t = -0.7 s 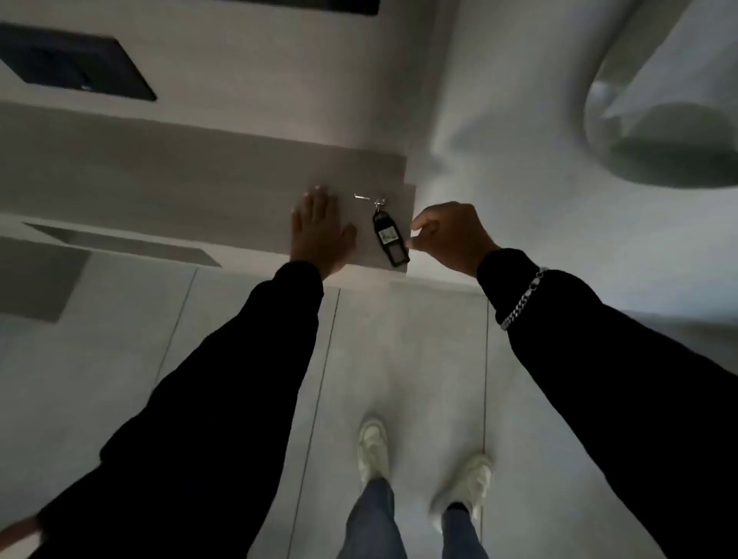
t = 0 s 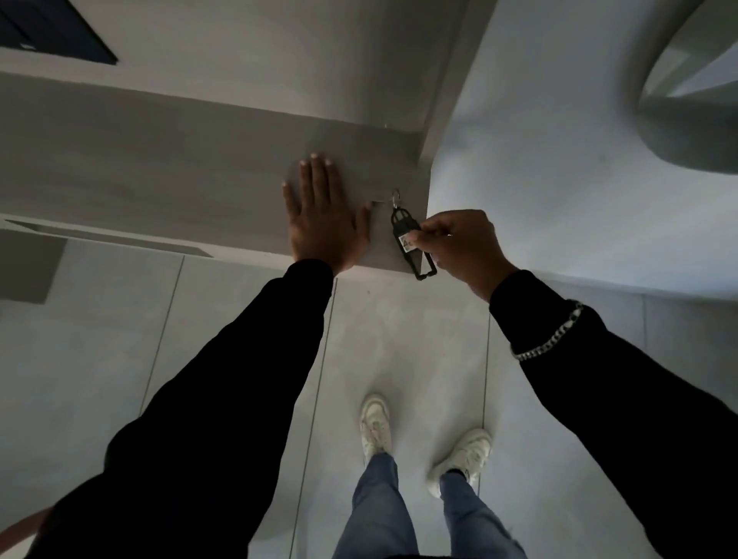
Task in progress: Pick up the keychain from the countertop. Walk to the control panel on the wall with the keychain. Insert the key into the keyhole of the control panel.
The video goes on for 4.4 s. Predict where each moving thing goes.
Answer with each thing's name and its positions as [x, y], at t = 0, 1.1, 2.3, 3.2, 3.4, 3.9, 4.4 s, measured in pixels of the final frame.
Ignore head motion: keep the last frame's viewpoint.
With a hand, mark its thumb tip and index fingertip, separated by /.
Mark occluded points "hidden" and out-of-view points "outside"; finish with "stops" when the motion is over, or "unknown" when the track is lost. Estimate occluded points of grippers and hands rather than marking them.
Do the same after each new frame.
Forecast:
black keychain tag with keys: [408, 239] outside hidden hidden hidden hidden hidden
left hand: [364, 204]/[324, 166] outside unknown
right hand: [409, 235]/[416, 241] outside unknown

